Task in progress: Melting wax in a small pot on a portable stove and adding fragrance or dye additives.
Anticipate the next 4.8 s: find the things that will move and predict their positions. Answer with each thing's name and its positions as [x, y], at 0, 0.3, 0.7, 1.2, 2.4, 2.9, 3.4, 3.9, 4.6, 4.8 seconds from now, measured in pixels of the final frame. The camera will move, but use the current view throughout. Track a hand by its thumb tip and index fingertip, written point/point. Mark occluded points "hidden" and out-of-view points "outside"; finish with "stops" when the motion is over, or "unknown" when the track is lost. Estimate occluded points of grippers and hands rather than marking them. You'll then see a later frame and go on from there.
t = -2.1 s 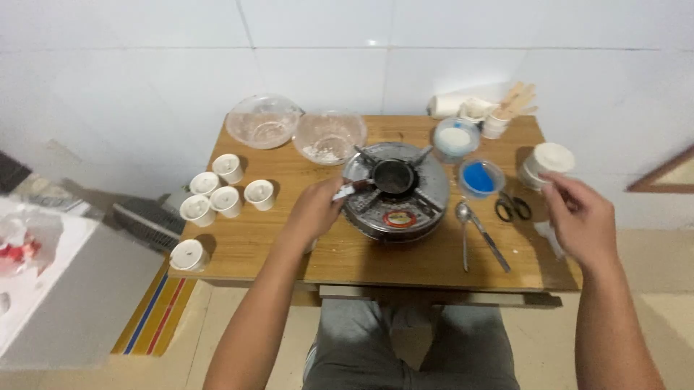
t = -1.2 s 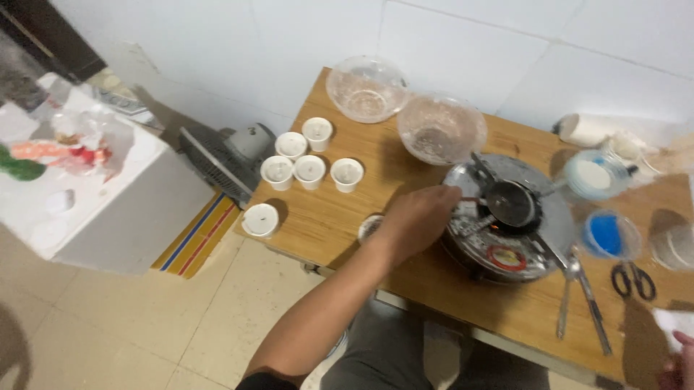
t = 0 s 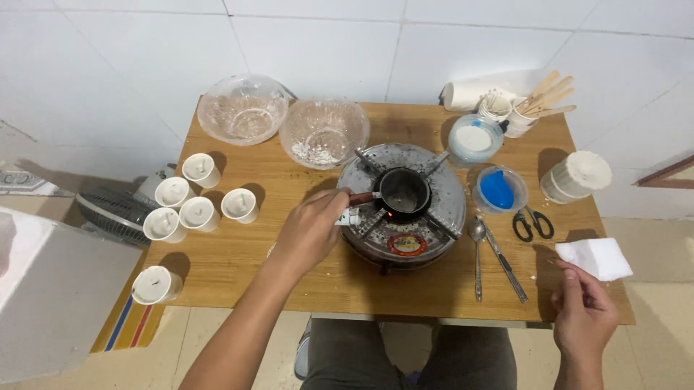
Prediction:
small metal pot with wooden handle: [401, 191] [410, 182] [409, 173] [408, 176] [403, 192] [403, 191] [399, 193] [394, 195] [390, 193] [387, 190]
metal spoon: [478, 255] [478, 255] [478, 255] [478, 255] [478, 255] [476, 248] [514, 244] [549, 214] [426, 203] [425, 208]
left hand: [323, 218]/[345, 205] [317, 220]/[343, 208] [318, 207]/[337, 208] [321, 200]/[337, 209] [327, 219]/[350, 204] [328, 219]/[351, 203] [323, 217]/[350, 206] [334, 210]/[339, 211] [340, 208]/[346, 205] [341, 205]/[341, 205]
right hand: [570, 270]/[562, 264] [568, 272]/[560, 263] [566, 273]/[556, 264] [563, 272]/[555, 264] [514, 286]/[509, 278] [474, 285]/[488, 293] [527, 287]/[524, 277] [617, 229]/[607, 216] [461, 214]/[445, 196] [454, 221]/[444, 208]

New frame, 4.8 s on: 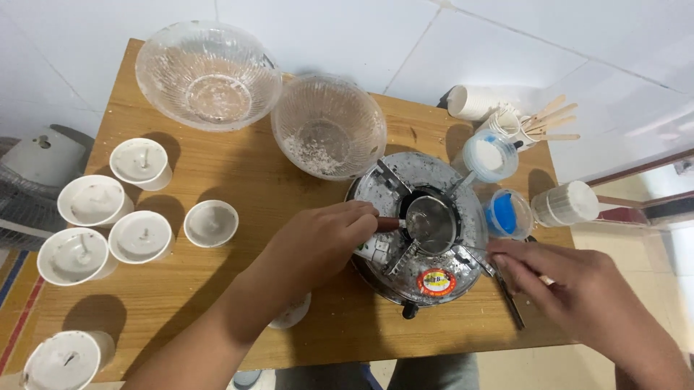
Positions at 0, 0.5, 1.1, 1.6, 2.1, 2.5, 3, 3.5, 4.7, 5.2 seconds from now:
metal spoon: [468, 247] [470, 228] [469, 240] [468, 250] [465, 250] [450, 237] [452, 240] [457, 250] [459, 243] [481, 245]
right hand: [509, 270]/[494, 251] [497, 238]/[502, 229] [494, 257]/[487, 247] [499, 270]/[486, 256] [496, 280]/[483, 261] [483, 256]/[469, 249] [487, 267]/[469, 254] [487, 274]/[468, 262] [494, 269]/[476, 259] [504, 274]/[499, 259]

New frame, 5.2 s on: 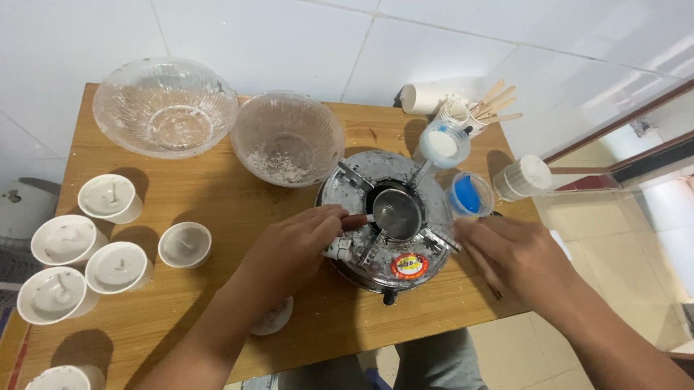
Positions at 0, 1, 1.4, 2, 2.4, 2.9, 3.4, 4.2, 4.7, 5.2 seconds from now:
metal spoon: [436, 223] [422, 231] [411, 214] [412, 222] [422, 212] [435, 222] [430, 210] [443, 217] [448, 219] [440, 217]
left hand: [326, 235]/[331, 238] [333, 235]/[334, 237] [326, 233]/[326, 240] [329, 232]/[330, 238] [331, 234]/[334, 236] [309, 243]/[324, 237] [311, 242]/[326, 240] [313, 246]/[342, 232] [312, 243]/[343, 225] [312, 246]/[348, 217]
right hand: [458, 244]/[451, 232] [447, 247]/[430, 238] [440, 225]/[424, 220] [442, 230]/[430, 226] [450, 225]/[440, 223] [457, 224]/[453, 222] [461, 215]/[454, 208] [461, 223]/[467, 219] [487, 228]/[480, 217] [461, 226]/[465, 222]

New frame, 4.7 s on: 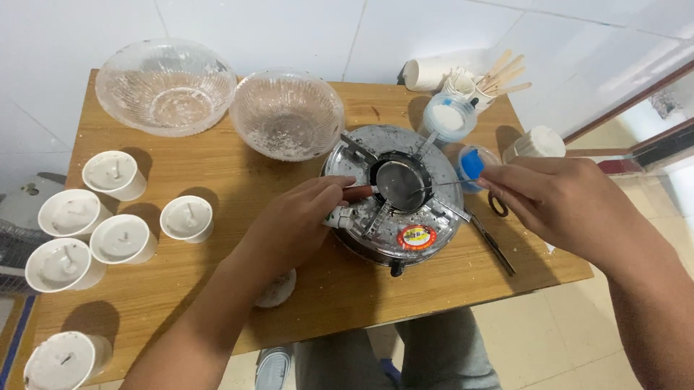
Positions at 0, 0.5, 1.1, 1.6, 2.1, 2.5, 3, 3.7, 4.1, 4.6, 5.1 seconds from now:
metal spoon: [450, 183] [440, 183] [439, 171] [443, 182] [457, 185] [459, 190] [463, 196] [468, 195] [474, 191] [478, 190] [375, 71]
right hand: [491, 189]/[483, 179] [464, 189]/[467, 186] [454, 173]/[478, 180] [474, 189]/[474, 185] [499, 201]/[491, 183] [509, 210]/[491, 190] [540, 208]/[504, 191] [548, 211]/[516, 193] [546, 219]/[519, 194] [561, 217]/[525, 185] [413, 67]/[412, 66]

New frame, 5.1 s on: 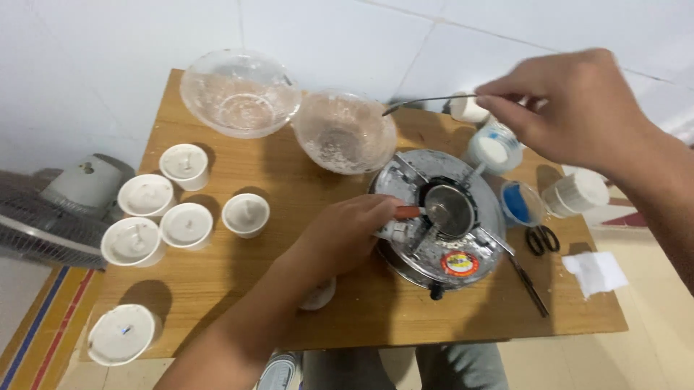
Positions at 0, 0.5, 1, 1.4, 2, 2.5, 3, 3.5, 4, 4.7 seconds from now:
small metal pot with wooden handle: [447, 209] [459, 206] [455, 207] [453, 209] [441, 215] [414, 208] [419, 205] [429, 210] [433, 212] [436, 216]
metal spoon: [436, 99] [374, 116] [460, 77] [433, 118] [431, 147] stops
white lighter: [390, 231] [398, 227] [394, 228] [392, 231] [389, 234] [374, 224] [387, 220] [406, 228] [413, 229] [419, 226]
left hand: [367, 234]/[404, 214] [382, 220]/[398, 211] [372, 222]/[390, 221] [374, 229]/[396, 209] [371, 237]/[407, 213] [394, 226]/[402, 210] [419, 232]/[402, 231] [434, 236]/[414, 246] [440, 232]/[418, 245] [444, 227]/[427, 243]
right hand: [484, 100]/[482, 99] [401, 102]/[402, 109] [495, 64]/[492, 75] [464, 98]/[460, 110] [565, 100]/[554, 97] [689, 334]/[681, 320] [576, 306]/[577, 291] [573, 292]/[567, 289] [566, 285]/[562, 277] [533, 157]/[520, 139]

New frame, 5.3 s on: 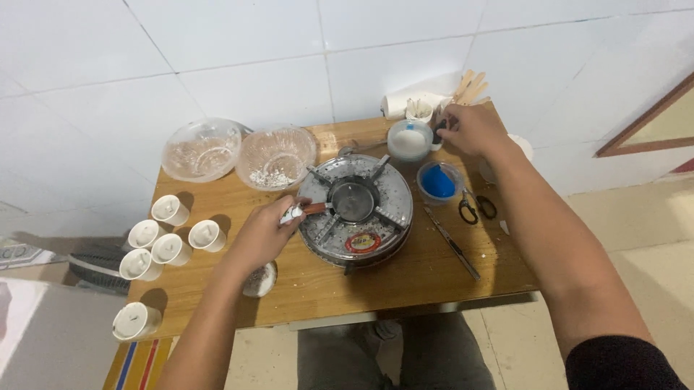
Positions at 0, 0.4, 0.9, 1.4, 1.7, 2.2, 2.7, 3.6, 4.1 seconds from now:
white lighter: [292, 213] [292, 211] [284, 211] [213, 199] [264, 215] [265, 221] [265, 227] stops
small dropper bottle with black cap: [438, 134] [441, 135] [441, 141] [447, 131] [481, 123] [498, 204] [491, 281] [500, 229] [480, 217]
left hand: [306, 213]/[294, 223] [304, 212]/[296, 221] [298, 213]/[291, 215] [222, 203]/[222, 201] [264, 220]/[261, 212] [272, 258]/[275, 243] [527, 315]/[485, 280] [520, 238]/[521, 228] [500, 229]/[489, 208]
right hand: [444, 135]/[447, 126] [444, 135]/[449, 128] [436, 138]/[445, 131] [449, 134]/[448, 123] [483, 128]/[485, 117] [503, 207]/[508, 200] [492, 283]/[520, 282] [512, 237]/[506, 224] [504, 216]/[481, 207]

